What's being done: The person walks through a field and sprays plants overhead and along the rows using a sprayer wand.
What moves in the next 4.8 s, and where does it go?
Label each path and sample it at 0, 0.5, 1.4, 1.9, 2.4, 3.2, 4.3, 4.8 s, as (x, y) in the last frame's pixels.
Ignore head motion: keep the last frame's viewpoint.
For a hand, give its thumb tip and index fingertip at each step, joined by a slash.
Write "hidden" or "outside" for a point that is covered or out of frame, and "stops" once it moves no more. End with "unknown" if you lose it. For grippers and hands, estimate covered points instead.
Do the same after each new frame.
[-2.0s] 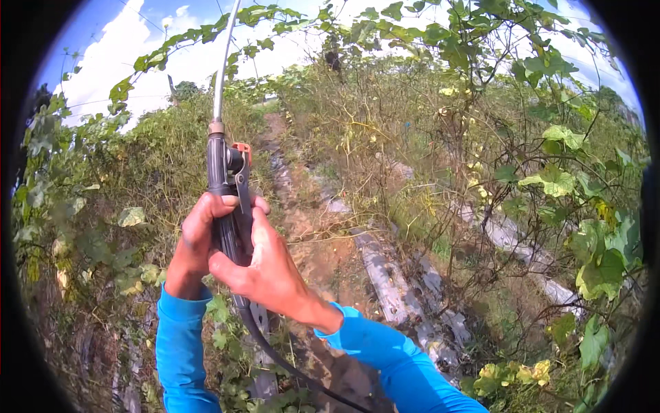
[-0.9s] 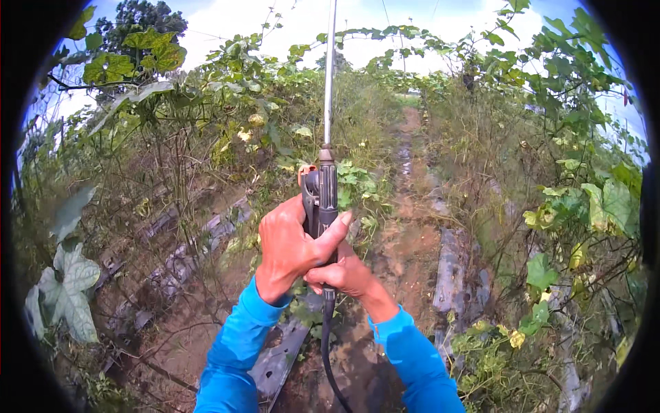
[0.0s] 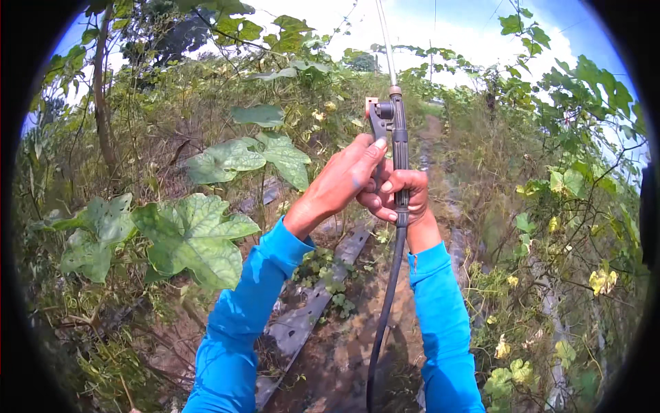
metal sprayer wand with black handle and hose: (398, 118) (331, 144) outside hidden hidden hidden hidden hidden
left hand: (382, 148)/(386, 151) (298, 199)/(319, 184) outside unknown
right hand: (394, 181)/(373, 172) (305, 240)/(303, 241) outside unknown

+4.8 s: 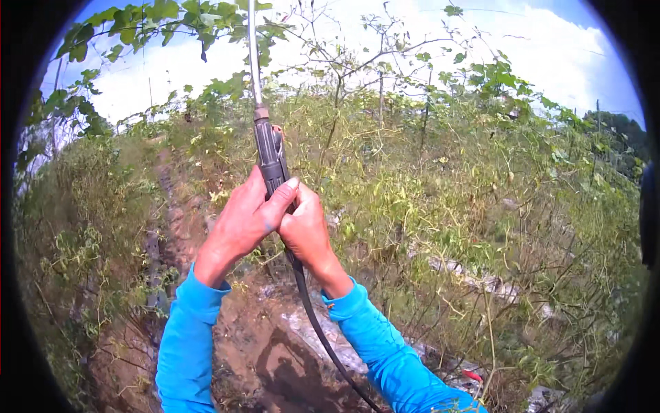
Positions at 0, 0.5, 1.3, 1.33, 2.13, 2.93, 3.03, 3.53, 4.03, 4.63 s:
metal sprayer wand with black handle and hose: (267, 145) (297, 165) (451, 72) (463, 72) outside hidden hidden hidden hidden hidden
left hand: (290, 186)/(280, 170) (305, 258)/(298, 232) (438, 226)/(369, 214) (452, 239)/(378, 220) outside unknown
right hand: (265, 201)/(270, 194) (262, 303)/(288, 257) (287, 357)/(345, 235) (296, 367)/(352, 240) outside unknown

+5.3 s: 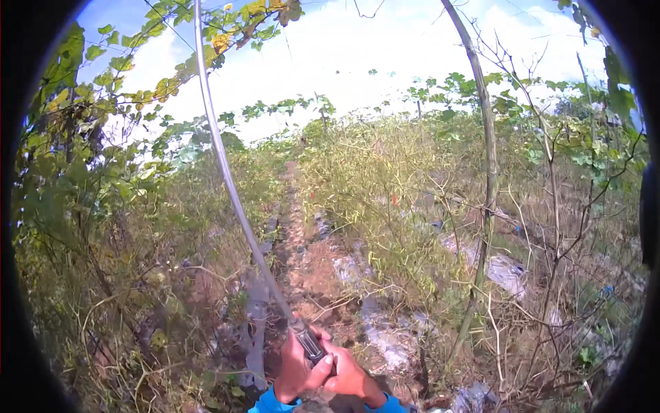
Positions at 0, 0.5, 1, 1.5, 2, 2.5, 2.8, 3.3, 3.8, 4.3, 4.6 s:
metal sprayer wand with black handle and hose: (308, 343) outside hidden hidden hidden hidden hidden hidden hidden hidden hidden
left hand: (332, 357)/(305, 323) outside unknown
right hand: (320, 380)/(307, 350) outside unknown

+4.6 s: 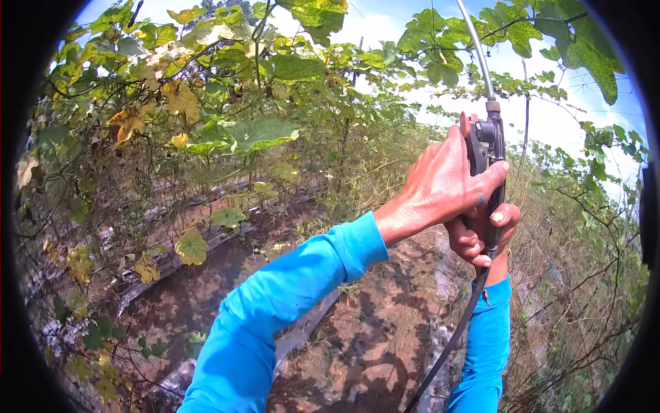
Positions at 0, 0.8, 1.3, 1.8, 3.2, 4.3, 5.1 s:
metal sprayer wand with black handle and hose: (495, 134) (569, 226) (496, 336) outside hidden hidden hidden
left hand: (503, 170)/(470, 142) (560, 263)/(542, 238) (477, 367)/(461, 311) outside unknown
right hand: (502, 215)/(472, 215) (558, 320)/(528, 320) outside outside unknown

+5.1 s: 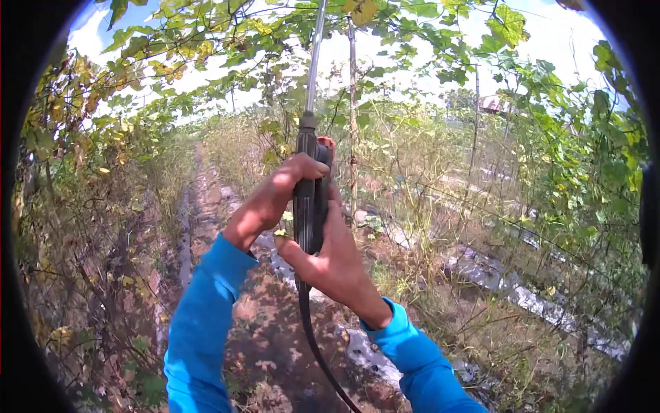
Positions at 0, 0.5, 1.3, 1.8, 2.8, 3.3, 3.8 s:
metal sprayer wand with black handle and hose: (307, 148) (386, 154) (427, 125) (437, 144) (438, 314) (541, 402) hidden
left hand: (314, 164)/(330, 169) (403, 173)/(369, 190) (323, 369)/(339, 371) (403, 378)/(399, 385) outside unknown
right hand: (281, 237)/(314, 199) (399, 242)/(377, 232) (440, 173)/(414, 172) (455, 187)/(437, 194) (428, 366)/(431, 343) outside unknown

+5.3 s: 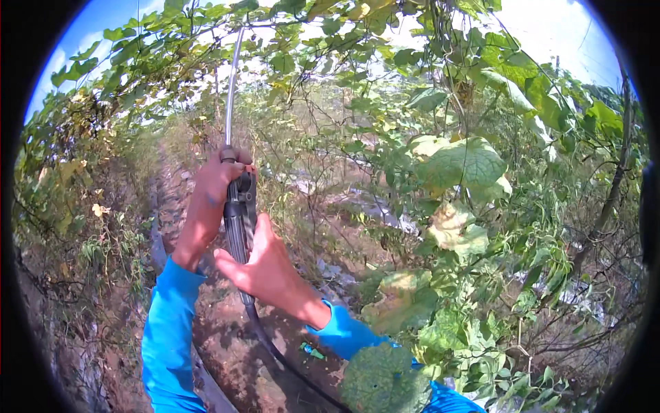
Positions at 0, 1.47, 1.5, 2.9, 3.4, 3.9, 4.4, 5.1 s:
right hand: (220, 260)/(246, 229) outside outside unknown

